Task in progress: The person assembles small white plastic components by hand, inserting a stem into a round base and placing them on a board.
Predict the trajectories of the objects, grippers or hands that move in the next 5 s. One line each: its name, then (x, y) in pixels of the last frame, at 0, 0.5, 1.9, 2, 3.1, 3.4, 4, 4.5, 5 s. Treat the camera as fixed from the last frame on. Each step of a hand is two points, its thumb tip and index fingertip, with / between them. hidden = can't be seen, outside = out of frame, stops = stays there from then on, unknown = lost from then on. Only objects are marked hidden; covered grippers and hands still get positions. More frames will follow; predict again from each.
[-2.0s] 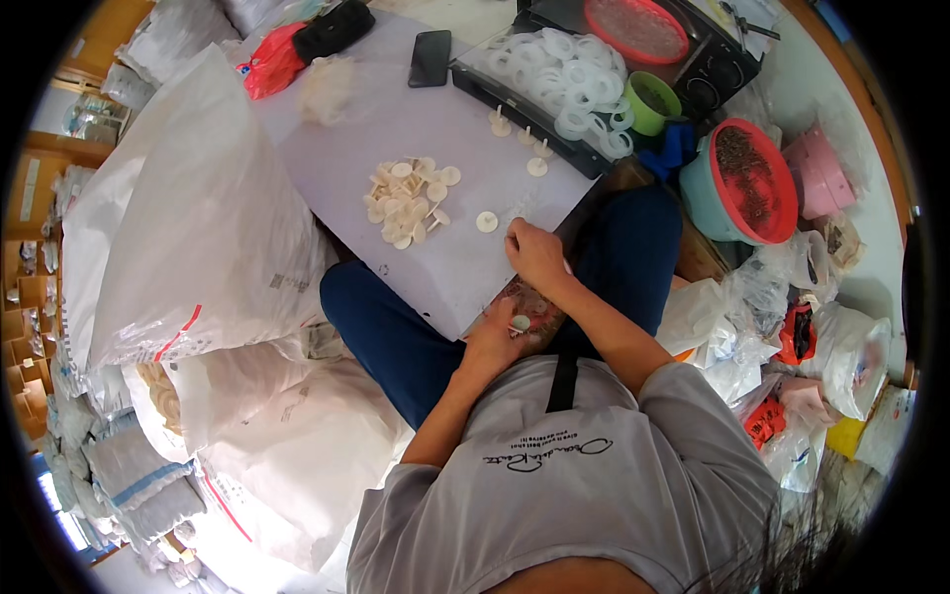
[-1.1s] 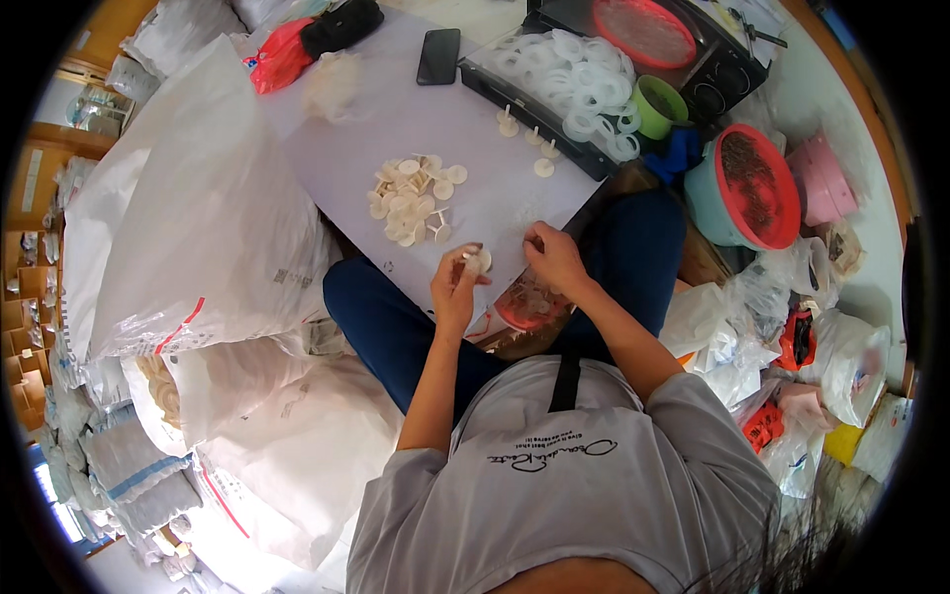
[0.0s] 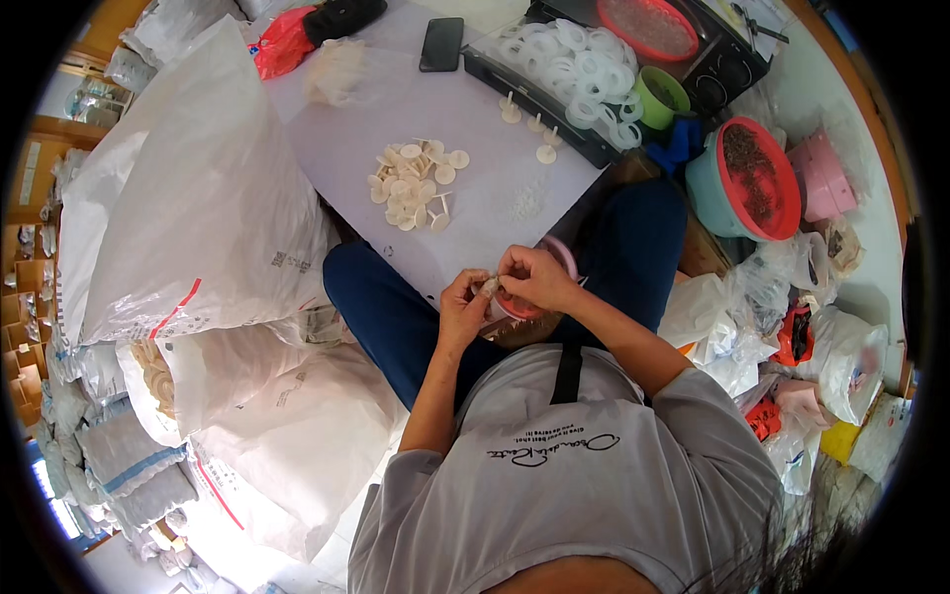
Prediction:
white plastic disc with stem: (439, 221) (439, 221) (452, 216) (452, 218) (482, 280) (480, 276) (490, 287) (493, 296) (497, 305)
white plastic disc with stem: hidden hidden (460, 206) (464, 209) (459, 255) stops
left hand: (491, 287)/(490, 279) (487, 298)/(489, 295) (454, 223)/(443, 213) (454, 226)/(444, 216) (472, 279)/(470, 270) (476, 274)/(474, 267) (491, 288)/(491, 282) (494, 296)/(495, 287) (497, 302)/(496, 298)
right hand: (502, 281)/(506, 278) (505, 301)/(505, 297) (515, 231)/(521, 226) (515, 231)/(520, 225) (491, 273)/(494, 270) (502, 275)/(506, 272) (503, 287)/(506, 283) (506, 295)/(508, 290) (510, 301)/(510, 296)

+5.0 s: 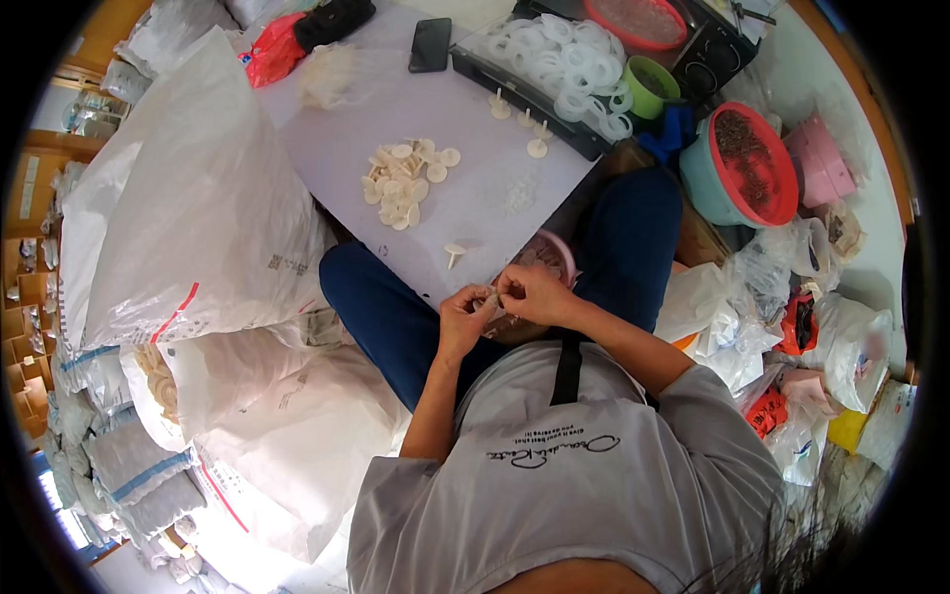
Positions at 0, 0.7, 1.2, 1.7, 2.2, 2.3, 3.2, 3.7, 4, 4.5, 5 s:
white plastic disc with stem: (453, 252) (453, 252) (453, 252) (453, 252) (453, 252) (457, 255) (485, 271) (481, 271) (479, 277) (475, 282) (477, 286)
left hand: (494, 298)/(493, 294) (495, 293)/(495, 292) (509, 306)/(501, 299) (516, 301)/(513, 293) (511, 294)/(508, 281) (476, 271)/(482, 253) (487, 263)/(484, 254) (481, 265)/(482, 258) (483, 269)/(482, 261) (481, 269)/(482, 261) (487, 276)/(490, 269)
right hand: (506, 297)/(506, 292) (504, 295)/(505, 296) (507, 219)/(515, 216) (506, 223)/(512, 218) (505, 232)/(514, 226) (503, 233)/(511, 226) (494, 250)/(497, 246) (493, 261)/(495, 258) (492, 265)/(494, 262) (496, 270)/(497, 264) (501, 276)/(504, 271)

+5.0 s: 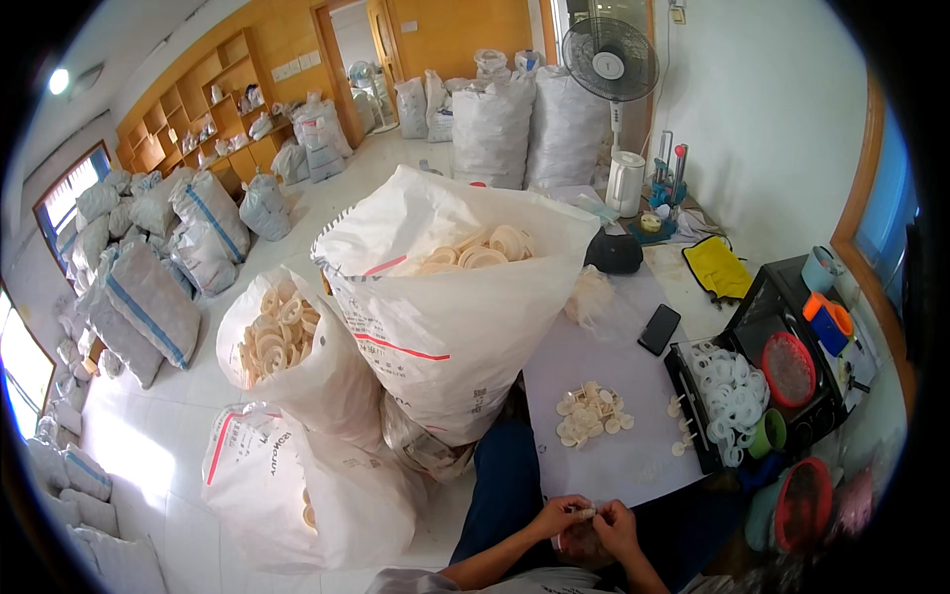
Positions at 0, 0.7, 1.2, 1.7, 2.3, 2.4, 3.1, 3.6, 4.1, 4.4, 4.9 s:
white plastic disc with stem: hidden hidden hidden hidden hidden hidden hidden (571, 439) (582, 477) (579, 502) (588, 511)
left hand: (590, 510)/(593, 507) (587, 519)/(591, 515) (588, 520)/(590, 517) (579, 525)/(581, 525) (581, 519)/(585, 521) (581, 518)/(584, 519) (592, 534)/(595, 523) (572, 451)/(572, 437) (582, 478)/(580, 473) (581, 501)/(580, 493) (585, 513)/(589, 506)
right hand: (594, 516)/(599, 515) (595, 521)/(599, 519) (590, 526)/(593, 524) (586, 530)/(586, 531) (585, 526)/(582, 528) (591, 525)/(588, 527) (618, 483)/(621, 478) (632, 494)/(635, 490) (620, 500)/(624, 500) (613, 505)/(619, 503) (599, 513)/(602, 512)

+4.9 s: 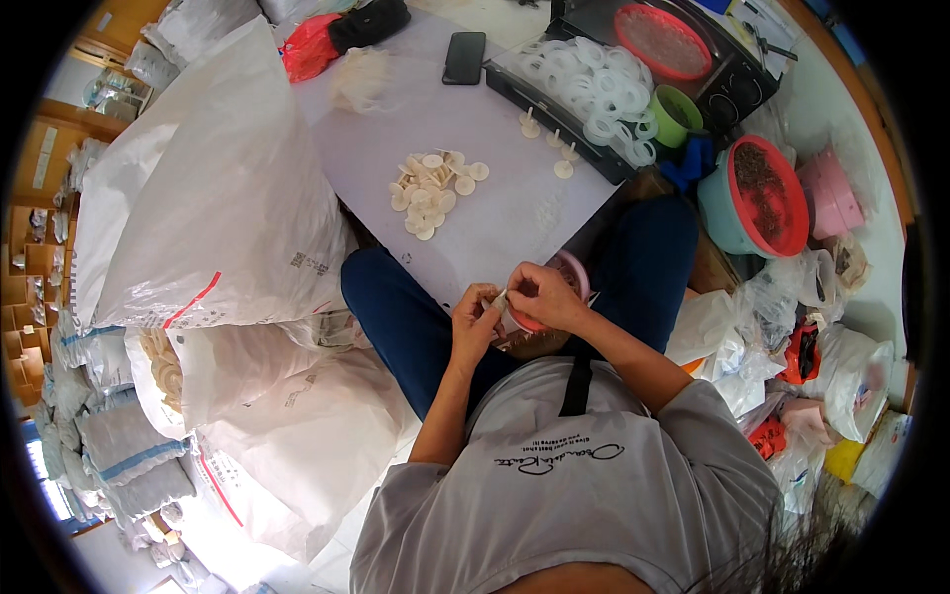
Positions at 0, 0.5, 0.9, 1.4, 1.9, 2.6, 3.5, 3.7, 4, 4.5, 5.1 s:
white plastic disc with stem: (499, 301) (509, 304) (502, 321) (507, 313) (516, 324) hidden hidden hidden hidden hidden hidden
white plastic disc with stem: hidden hidden hidden hidden hidden hidden (484, 261) (500, 282) (489, 277) (505, 299) (507, 321)
left hand: (499, 304)/(497, 294) (505, 303)/(505, 305) (502, 324)/(504, 323) (506, 314)/(508, 312) (522, 324)/(515, 319) (421, 247)/(410, 240) (491, 264)/(484, 257) (499, 281)/(500, 274) (489, 278)/(492, 267) (503, 298)/(506, 292) (506, 322)/(508, 315)
right hand: (511, 297)/(514, 294) (514, 305)/(517, 301) (518, 320)/(519, 318) (514, 315)/(512, 316) (541, 296)/(542, 296) (532, 266)/(540, 265) (530, 264)/(534, 260) (513, 275)/(515, 273) (511, 281)/(513, 279) (514, 296)/(520, 295) (519, 323)/(521, 319)

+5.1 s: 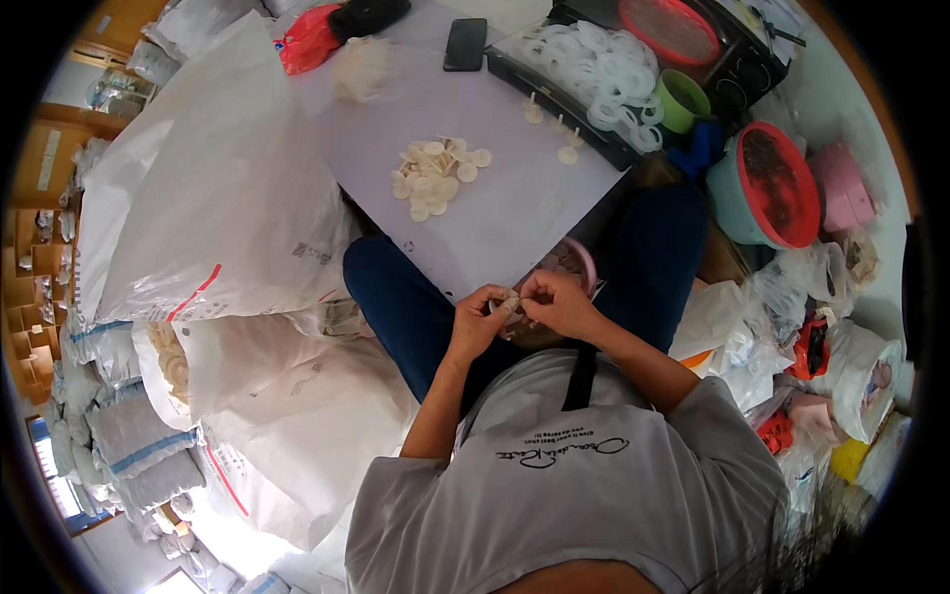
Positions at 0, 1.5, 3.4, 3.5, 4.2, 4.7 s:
white plastic disc with stem: (511, 303) (534, 303) hidden hidden hidden hidden
white plastic disc with stem: hidden hidden (515, 282) (515, 284) (511, 319) (524, 306)
left hand: (510, 303)/(512, 296) (508, 278)/(494, 263) (512, 282)/(518, 273) (513, 284)/(519, 275) (514, 316)/(515, 315) (522, 300)/(525, 292)
right hand: (523, 305)/(525, 300) (539, 245)/(548, 244) (522, 283)/(525, 282) (523, 284)/(527, 283) (525, 319)/(529, 315) (507, 339)/(509, 335)

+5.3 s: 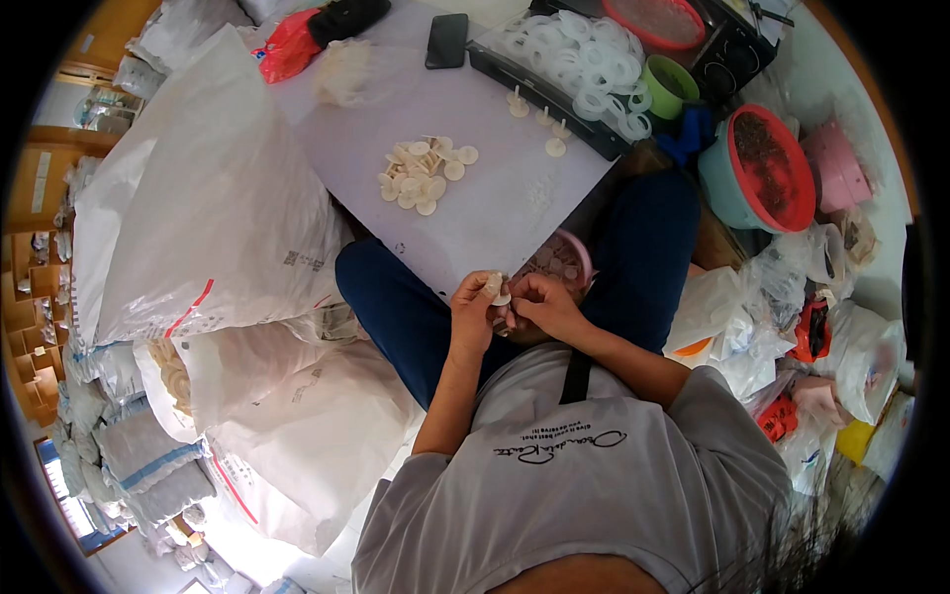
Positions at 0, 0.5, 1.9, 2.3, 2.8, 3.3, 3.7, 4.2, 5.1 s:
white plastic disc with stem: hidden hidden (417, 211) (469, 249) (498, 283) (499, 289) (501, 300) (498, 299) (495, 294)
left hand: (495, 282)/(502, 279) (495, 286)/(498, 281) (425, 213)/(413, 206) (464, 250)/(461, 239) (499, 282)/(498, 273) (499, 288)/(502, 280) (502, 298)/(505, 296) (496, 294)/(499, 290) (496, 291)/(498, 285)
right hand: (513, 302)/(513, 299) (526, 289)/(527, 288) (536, 239)/(541, 234) (528, 252)/(531, 248) (512, 277)/(515, 273) (514, 286)/(518, 280) (516, 300)/(517, 296) stops

